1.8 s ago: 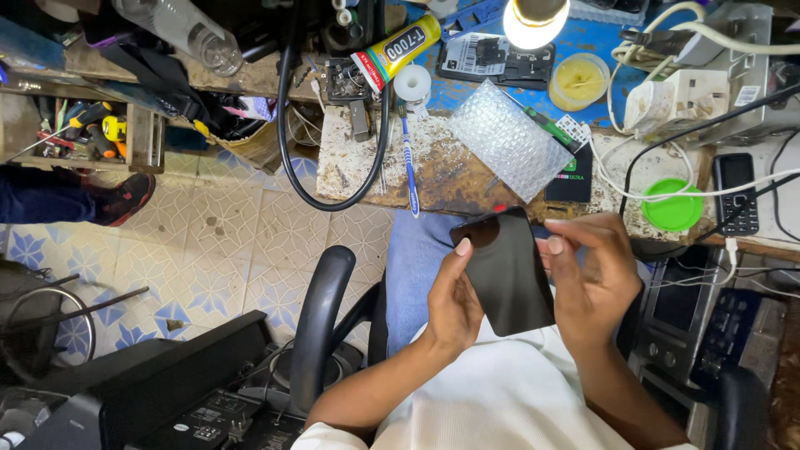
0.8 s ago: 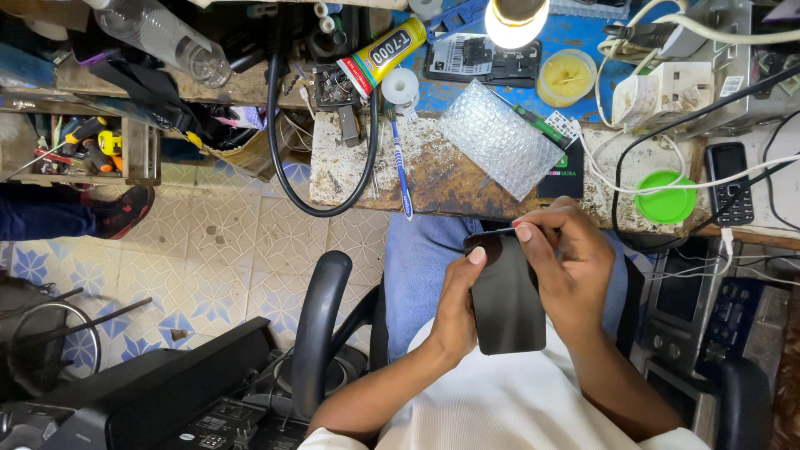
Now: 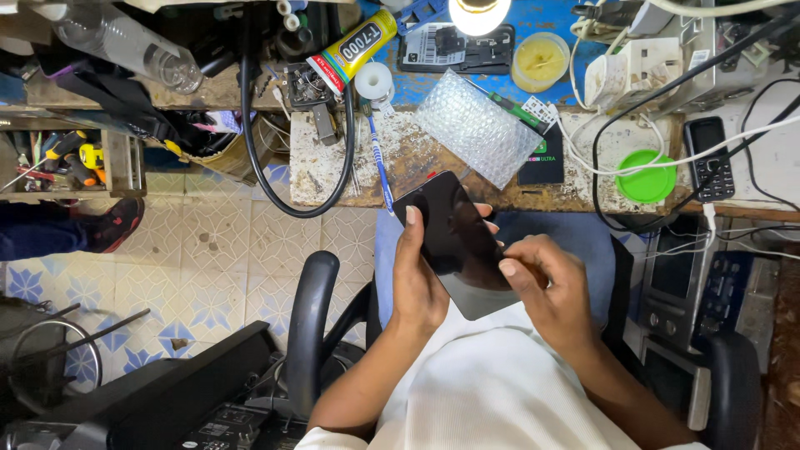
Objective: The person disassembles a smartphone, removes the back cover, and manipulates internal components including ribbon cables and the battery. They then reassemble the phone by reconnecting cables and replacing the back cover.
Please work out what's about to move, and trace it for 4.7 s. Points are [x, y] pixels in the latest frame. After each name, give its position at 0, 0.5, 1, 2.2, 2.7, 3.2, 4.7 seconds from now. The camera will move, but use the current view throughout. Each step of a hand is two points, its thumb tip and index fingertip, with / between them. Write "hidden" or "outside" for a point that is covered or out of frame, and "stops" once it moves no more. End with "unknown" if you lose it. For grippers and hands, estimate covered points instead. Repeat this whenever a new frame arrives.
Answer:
black smartphone with open back: [460, 245] [453, 234] [445, 222] [458, 232] [479, 243] [482, 261] [466, 248]
left hand: [412, 217]/[470, 210] [449, 216]/[455, 200] [418, 202]/[434, 191] [380, 223]/[456, 177] [405, 229]/[477, 196] [411, 235]/[478, 207] [392, 213]/[465, 184]
right hand: [508, 266]/[506, 265] [523, 254]/[503, 259] [513, 267]/[504, 280] [484, 295]/[447, 278] [479, 274]/[442, 248] [522, 255]/[498, 222] [547, 282]/[515, 262]

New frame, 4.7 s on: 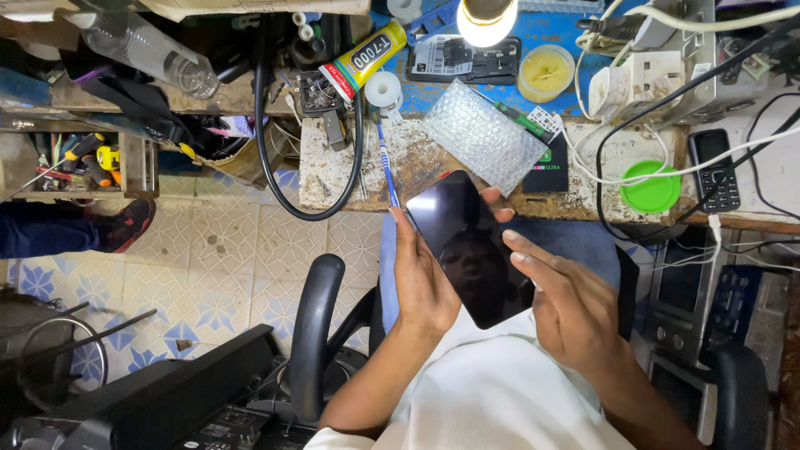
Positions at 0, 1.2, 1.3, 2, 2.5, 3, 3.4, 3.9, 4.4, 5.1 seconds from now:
black smartphone with open back: [471, 250] [454, 234] [451, 233] [462, 240] [440, 249] [436, 241] [442, 244] [453, 245] stops
left hand: [399, 215]/[470, 189] [372, 214]/[450, 185] [371, 215]/[449, 184] [376, 225]/[434, 190] [365, 229]/[439, 185] [366, 216]/[456, 170] [378, 214]/[472, 179] [397, 229]/[476, 182] [400, 232]/[475, 181] [405, 233]/[478, 183]
right hand: [550, 285]/[518, 264] [532, 354]/[516, 344] [521, 345]/[509, 339] [505, 300]/[517, 297] [497, 300]/[477, 283] [490, 328]/[485, 304] [529, 278]/[506, 262] [464, 259]/[451, 257] [455, 259]/[453, 248] [449, 263]/[454, 250]

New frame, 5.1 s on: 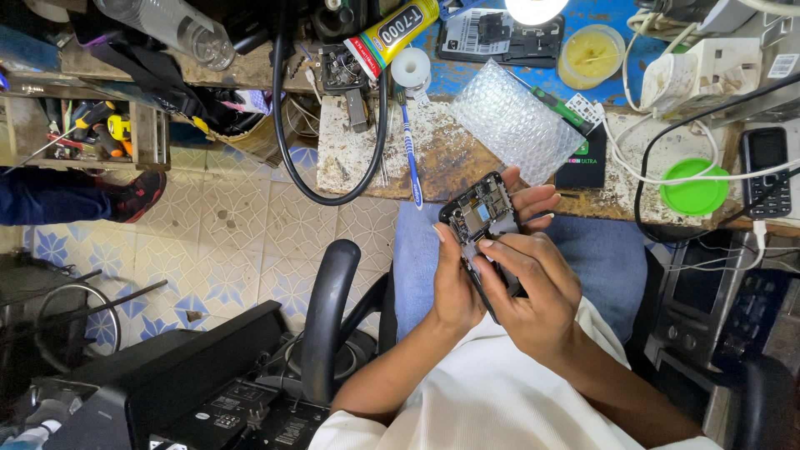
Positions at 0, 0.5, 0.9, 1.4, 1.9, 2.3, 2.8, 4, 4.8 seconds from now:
black smartphone with open back: [492, 246] [495, 246] [494, 246] [496, 247] [499, 255] [508, 274] [509, 281] [470, 243] [470, 241]
left hand: [438, 231]/[517, 177] [444, 233]/[519, 180] [444, 233]/[520, 180] [447, 239]/[523, 182] [443, 236]/[535, 193] [455, 232]/[558, 217] [462, 233]/[559, 230] [415, 249]/[484, 184] [417, 251]/[478, 184]
right hand: [482, 263]/[490, 251] [481, 264]/[490, 255] [481, 262]/[489, 255] [484, 264]/[490, 253] [501, 276]/[486, 256] [518, 279]/[500, 268] [509, 286]/[500, 268] [470, 266]/[479, 252] [474, 265]/[486, 248]

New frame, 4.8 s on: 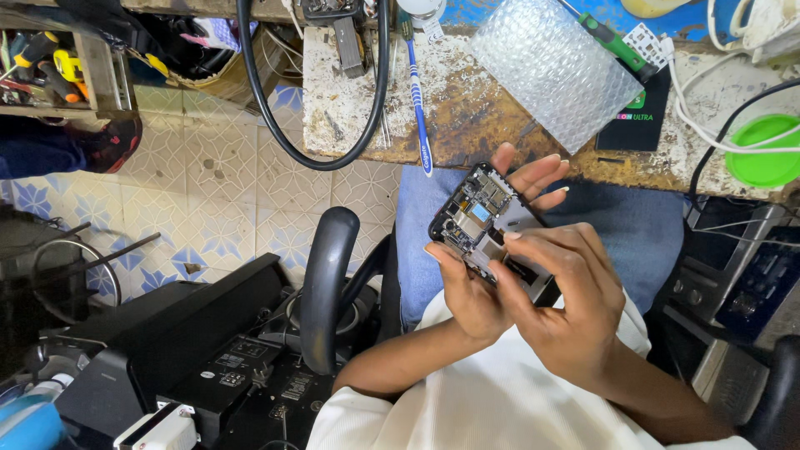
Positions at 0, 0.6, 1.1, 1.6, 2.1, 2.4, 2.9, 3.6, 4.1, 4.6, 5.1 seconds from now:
black smartphone with open back: [498, 238] [501, 238] [505, 240] [506, 240] [509, 243] [509, 243] [508, 243] [510, 243] [513, 240] [522, 245] [520, 244]
left hand: [431, 256]/[508, 158] [432, 254]/[513, 158] [435, 257]/[516, 158] [437, 259]/[523, 160] [441, 261]/[528, 164] [441, 261]/[530, 165] [441, 262]/[530, 165] [442, 261]/[532, 166] [446, 252]/[544, 166] [459, 233]/[568, 175] [460, 236]/[570, 176]
right hand: [499, 264]/[518, 247] [495, 265]/[505, 254] [498, 270]/[505, 256] [497, 275]/[506, 260] [498, 277]/[506, 262] [498, 277]/[508, 263] [498, 275]/[507, 263] [500, 276]/[505, 265] [501, 276]/[511, 265] [511, 280]/[519, 268] [511, 268]/[517, 263]

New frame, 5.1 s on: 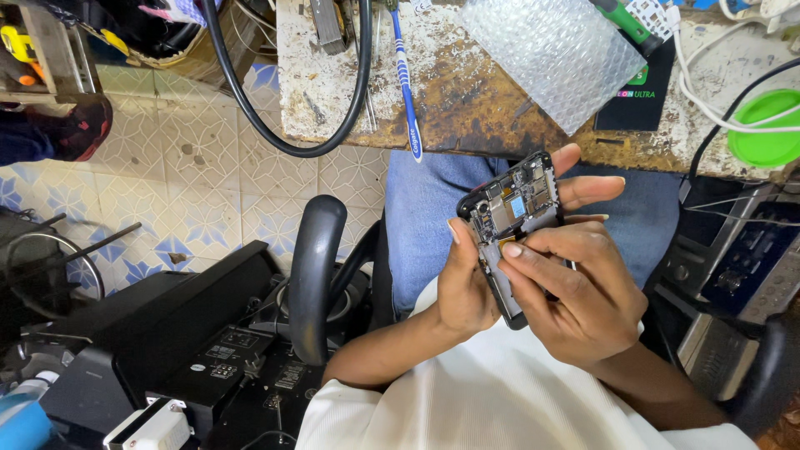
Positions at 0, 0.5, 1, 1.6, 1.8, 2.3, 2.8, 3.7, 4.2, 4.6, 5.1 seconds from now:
black smartphone with open back: [519, 238] [517, 238] [517, 237] [518, 237] [518, 237] [523, 246] [523, 255] [522, 253] [516, 249] [515, 247] [511, 245]
left hand: [455, 231]/[572, 161] [455, 230]/[571, 159] [454, 228]/[571, 160] [455, 229]/[573, 160] [456, 230]/[570, 161] [466, 215]/[595, 184] [470, 214]/[558, 218] [469, 210]/[565, 216] [463, 206]/[557, 208] [457, 209]/[588, 182] [457, 216]/[578, 176]
right hand: [509, 263]/[516, 258] [508, 262]/[513, 259] [509, 260]/[516, 255] [515, 259]/[517, 251] [525, 256]/[515, 250] [529, 261]/[514, 259] [527, 258]/[514, 263] [511, 274]/[521, 250] [512, 267]/[514, 259] [516, 264]/[528, 254] [510, 256]/[517, 256]

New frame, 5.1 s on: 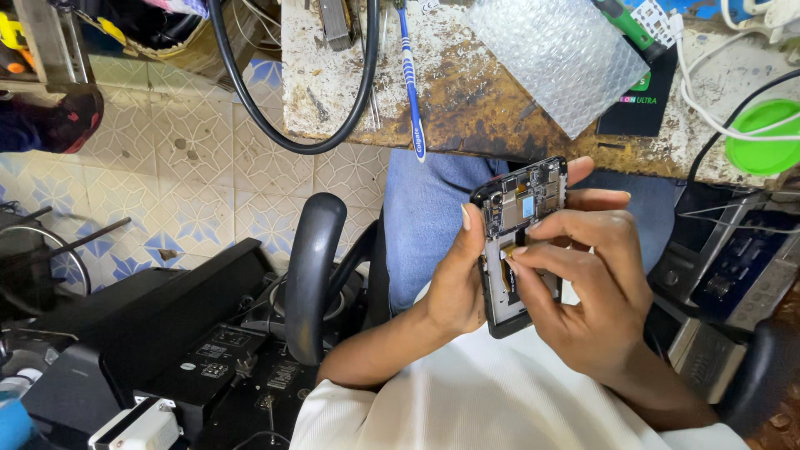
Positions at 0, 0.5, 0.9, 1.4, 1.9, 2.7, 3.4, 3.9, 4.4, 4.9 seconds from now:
left hand: [470, 215]/[587, 178] [470, 216]/[585, 174] [472, 212]/[580, 170] [460, 212]/[571, 162] [462, 221]/[569, 163] [467, 226]/[572, 165] [468, 223]/[575, 166] [471, 228]/[577, 168] stops
right hand: [520, 256]/[527, 256] [530, 277]/[567, 255] [498, 274]/[524, 249] [506, 262]/[523, 244] [505, 258]/[519, 251] stops

